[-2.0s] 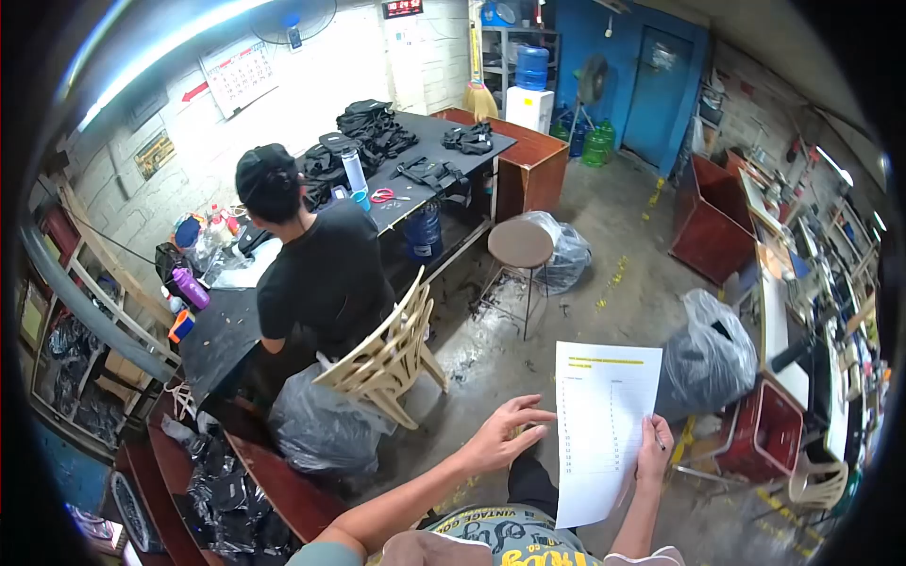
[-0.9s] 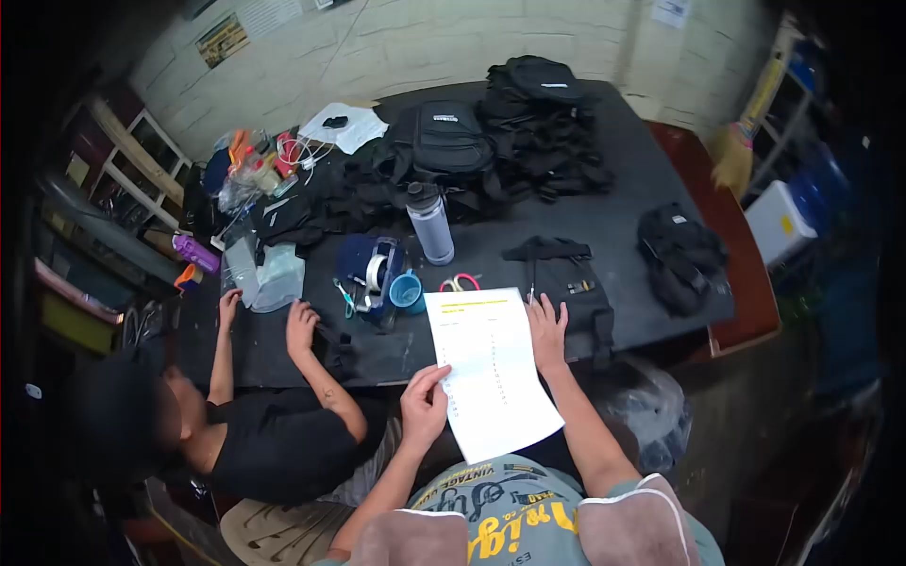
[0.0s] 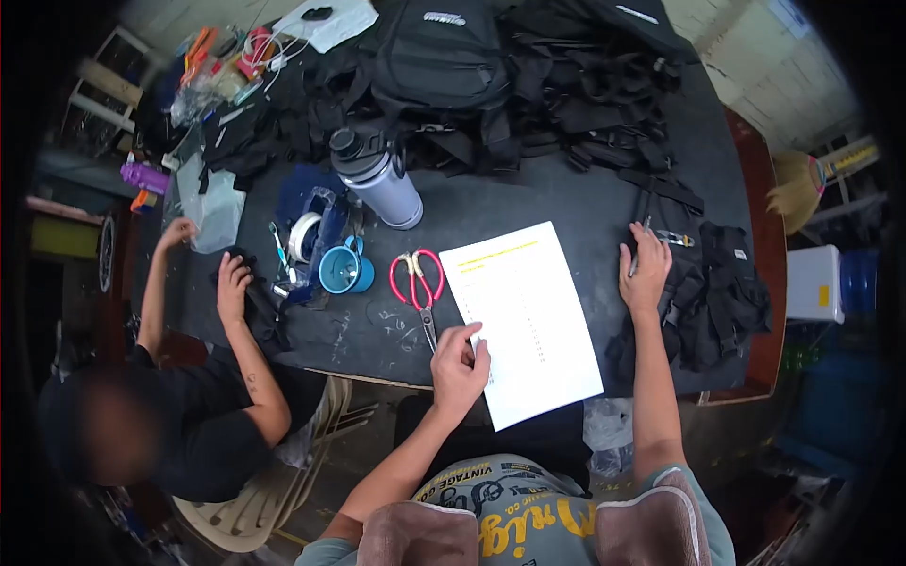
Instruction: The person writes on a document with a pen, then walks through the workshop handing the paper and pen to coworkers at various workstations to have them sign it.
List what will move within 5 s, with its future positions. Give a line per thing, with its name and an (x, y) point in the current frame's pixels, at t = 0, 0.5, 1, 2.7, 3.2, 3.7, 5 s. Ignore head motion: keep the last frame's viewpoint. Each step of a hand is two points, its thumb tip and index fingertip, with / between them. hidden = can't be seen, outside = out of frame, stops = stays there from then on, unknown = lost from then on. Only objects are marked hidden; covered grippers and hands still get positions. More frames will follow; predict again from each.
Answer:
white printed sheet with yellow highlighted heading: (521, 323) (527, 338) (547, 358) stops
slim pen: (638, 248) (566, 294) (557, 283) (532, 292) (533, 290) (534, 290) (548, 276)
left hand: (478, 346)/(481, 325) (507, 373)/(503, 349) (522, 392)/(514, 358) unknown
right hand: (628, 248)/(634, 225) (576, 309)/(564, 290) (530, 287)/(522, 276) (506, 305)/(514, 305) (507, 302)/(515, 303) (508, 301)/(517, 301) (525, 281)/(523, 282)

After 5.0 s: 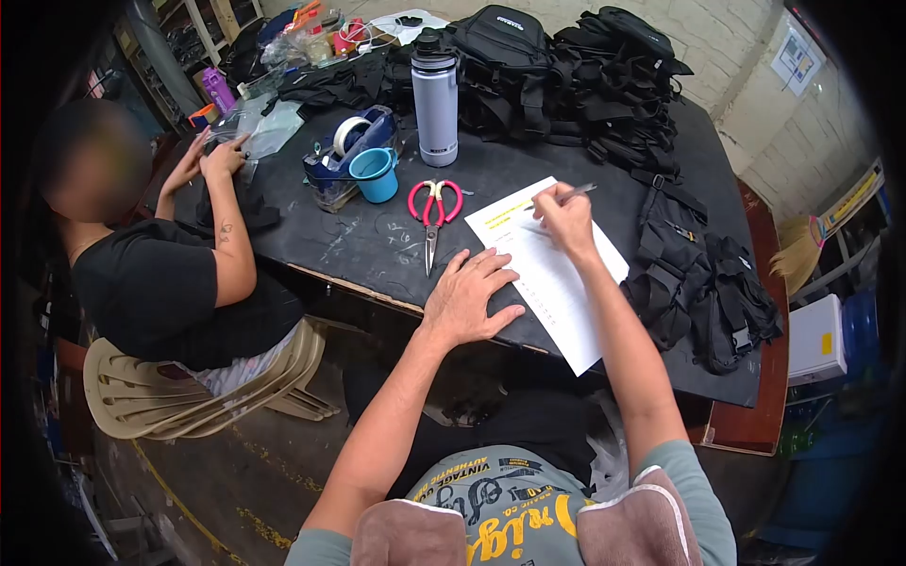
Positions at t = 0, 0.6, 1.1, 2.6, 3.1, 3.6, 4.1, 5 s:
slim pen: (563, 197) (550, 214) (552, 214) (557, 211) (583, 199) (581, 201) (583, 199) (584, 233)
right hand: (542, 196)/(539, 202) (530, 220)/(533, 228) (531, 219)/(534, 228) (537, 216)/(541, 227) (563, 200)/(563, 208) (561, 205)/(562, 214) (564, 202)/(565, 210) (576, 248)/(584, 224)

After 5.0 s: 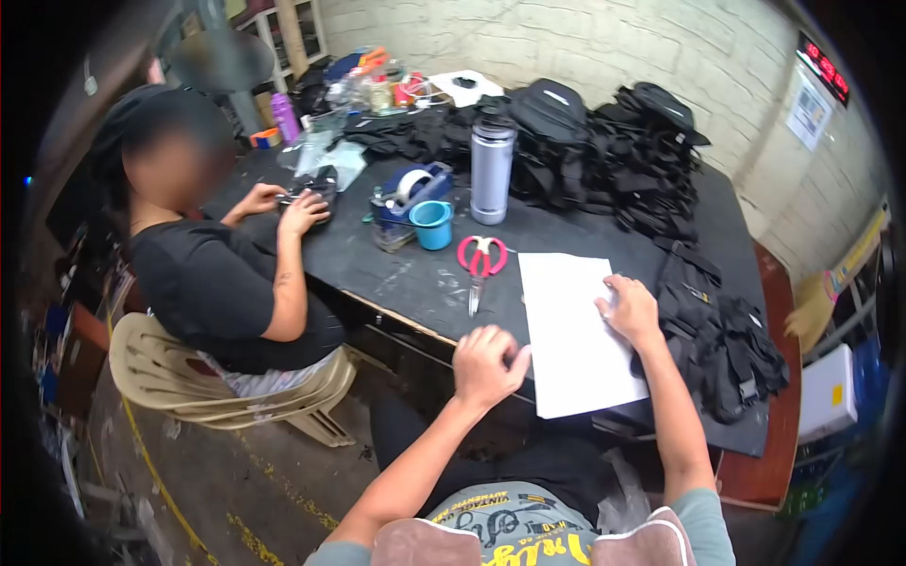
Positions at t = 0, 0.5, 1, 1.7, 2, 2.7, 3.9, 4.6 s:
white printed sheet with yellow highlighted heading: (580, 333) (547, 342) (422, 330) (404, 347) (404, 345) (383, 336) hidden (333, 235)
slim pen: (609, 290) (618, 321) (457, 269) (409, 221) (381, 217) (312, 209) hidden hidden
red-handled scissors: (480, 269) (480, 269) (480, 269) (480, 269) (480, 269) (474, 269) (554, 261) (552, 260)
left hand: (526, 351)/(508, 357) (497, 387)/(488, 377) (352, 371)/(347, 363) (340, 381)/(336, 373) (342, 381)/(336, 373) (317, 385)/(323, 375) (387, 399)/(389, 396) (398, 401)/(396, 397)
right hand: (601, 304)/(609, 283) (596, 316)/(612, 297) (460, 298)/(466, 299) (418, 261)/(430, 262) (419, 258)/(431, 257) (475, 251)/(478, 247) (552, 268)/(554, 252) (552, 268)/(554, 253)

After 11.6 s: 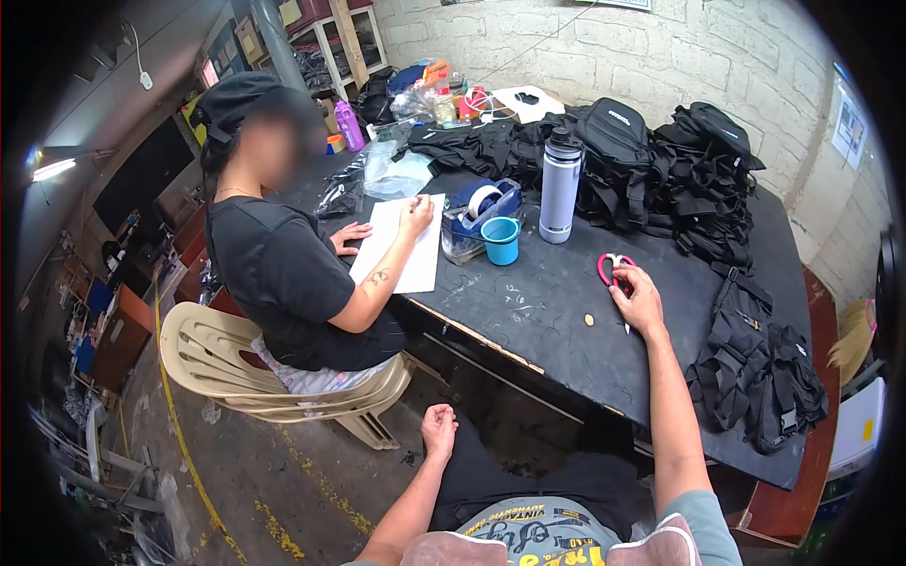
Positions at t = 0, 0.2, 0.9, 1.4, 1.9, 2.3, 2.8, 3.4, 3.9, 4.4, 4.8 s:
white printed sheet with yellow highlighted heading: (399, 245) (399, 245) (399, 245) (399, 245) (399, 245) (399, 245) (399, 245) (444, 265) (357, 302) outside hidden
left hand: (449, 407)/(449, 407) (449, 407)/(449, 406) (449, 407)/(449, 406) (436, 377)/(440, 376) (428, 354)/(434, 359) (332, 405)/(338, 408) (395, 336)/(399, 344) (413, 233)/(406, 219) (184, 411)/(167, 371) unknown

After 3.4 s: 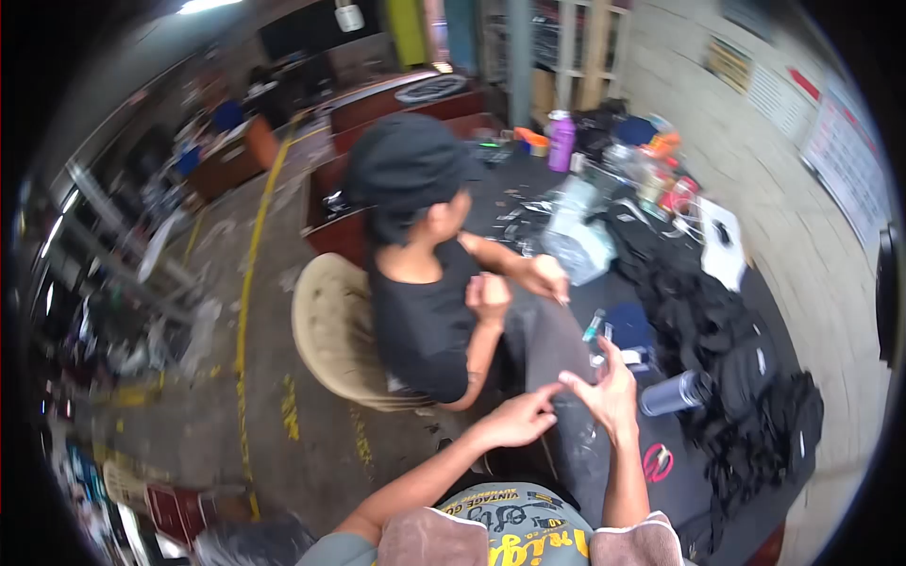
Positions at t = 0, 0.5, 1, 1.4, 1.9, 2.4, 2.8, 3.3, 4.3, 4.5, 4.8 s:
white printed sheet with yellow highlighted heading: (563, 375) (490, 410) (234, 499) outside outside hidden hidden hidden hidden hidden hidden
left hand: (556, 419)/(560, 392) (352, 481)/(331, 425) outside/(184, 551) outside unknown
right hand: (593, 361)/(601, 350) (393, 532)/(365, 514) (197, 563)/(194, 563) outside unknown

